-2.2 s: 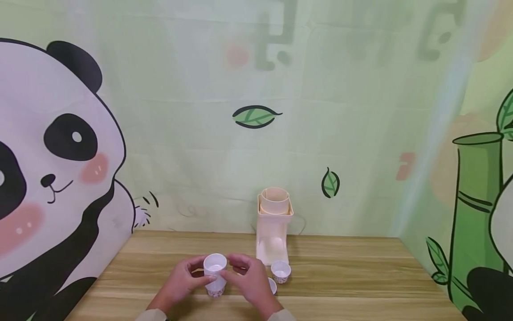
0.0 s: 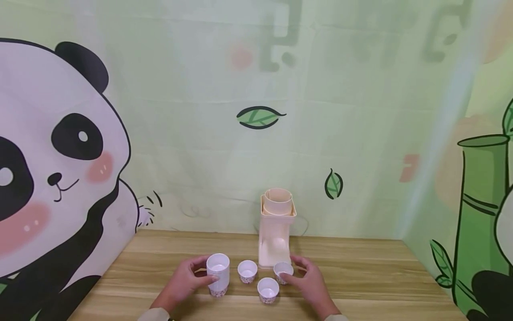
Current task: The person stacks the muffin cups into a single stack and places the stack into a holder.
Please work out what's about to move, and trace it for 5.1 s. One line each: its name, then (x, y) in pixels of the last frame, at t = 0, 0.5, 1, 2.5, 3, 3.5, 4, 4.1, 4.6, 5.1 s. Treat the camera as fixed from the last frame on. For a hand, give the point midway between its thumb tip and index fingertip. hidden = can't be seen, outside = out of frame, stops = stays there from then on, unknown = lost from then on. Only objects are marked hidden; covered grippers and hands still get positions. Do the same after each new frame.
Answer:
white patterned muffin cup: (283, 272) (283, 272) (283, 271) (285, 272) (284, 272) (280, 272) (280, 270) (280, 268) (274, 265) (264, 259)
right hand: (280, 256) (280, 258) (278, 259) (279, 261) (278, 261) (275, 262) (274, 258) (274, 258) (268, 254) (260, 250)

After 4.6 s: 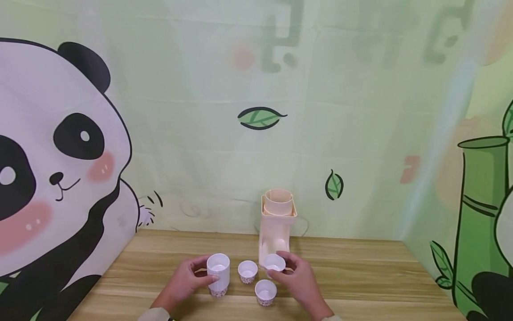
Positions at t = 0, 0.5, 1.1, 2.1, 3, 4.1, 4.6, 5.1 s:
white patterned muffin cup: (274, 265) (265, 259) (252, 255) (232, 254) (221, 254) (218, 261) stops
right hand: (268, 254) (261, 250) (249, 245) (231, 244) (220, 244) (218, 252) stops

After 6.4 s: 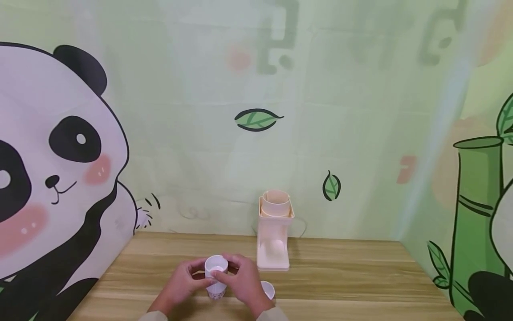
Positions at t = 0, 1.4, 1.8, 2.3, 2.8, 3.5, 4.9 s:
white patterned muffin cup: (268, 291) (268, 291) (268, 291) (261, 293) (261, 294) (261, 294) (251, 283)
right hand: (218, 255) (253, 268) (257, 275) (258, 280) (257, 281) (257, 282) (251, 270)

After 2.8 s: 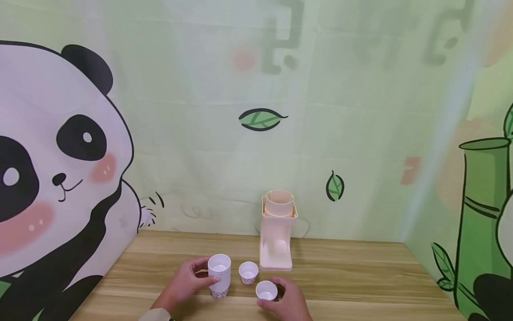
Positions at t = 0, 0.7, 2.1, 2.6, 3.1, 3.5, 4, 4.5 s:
white patterned muffin cup: (266, 292) (266, 292) (260, 281) (253, 276) (248, 268) (244, 263) (237, 258) (233, 255)
right hand: (260, 281) (260, 281) (254, 270) (249, 264) (244, 258) (240, 253) (234, 249) (230, 245)

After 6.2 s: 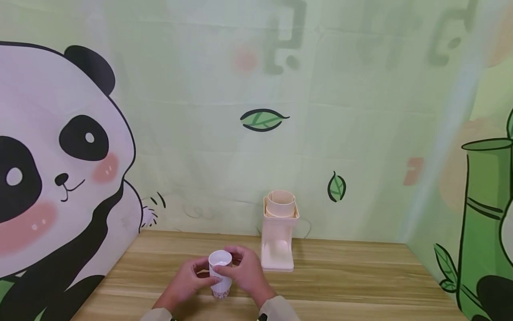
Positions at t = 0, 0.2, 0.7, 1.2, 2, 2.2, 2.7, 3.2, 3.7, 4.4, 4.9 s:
right hand: (220, 250) (220, 251) (220, 252) (219, 252) (220, 253) (221, 253) (228, 252) (248, 251) (250, 260) (247, 262) (246, 262)

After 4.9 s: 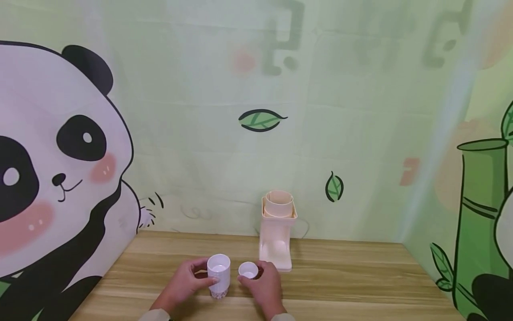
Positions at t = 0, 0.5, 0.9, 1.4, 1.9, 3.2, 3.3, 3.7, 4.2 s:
white patterned muffin cup: (248, 272) (249, 272) (249, 274) (251, 279) (253, 281) (245, 264) (243, 262) (239, 258) (232, 255)
right hand: (244, 262) (245, 262) (246, 264) (247, 268) (249, 269) (241, 255) (240, 253) (236, 248) (231, 245)

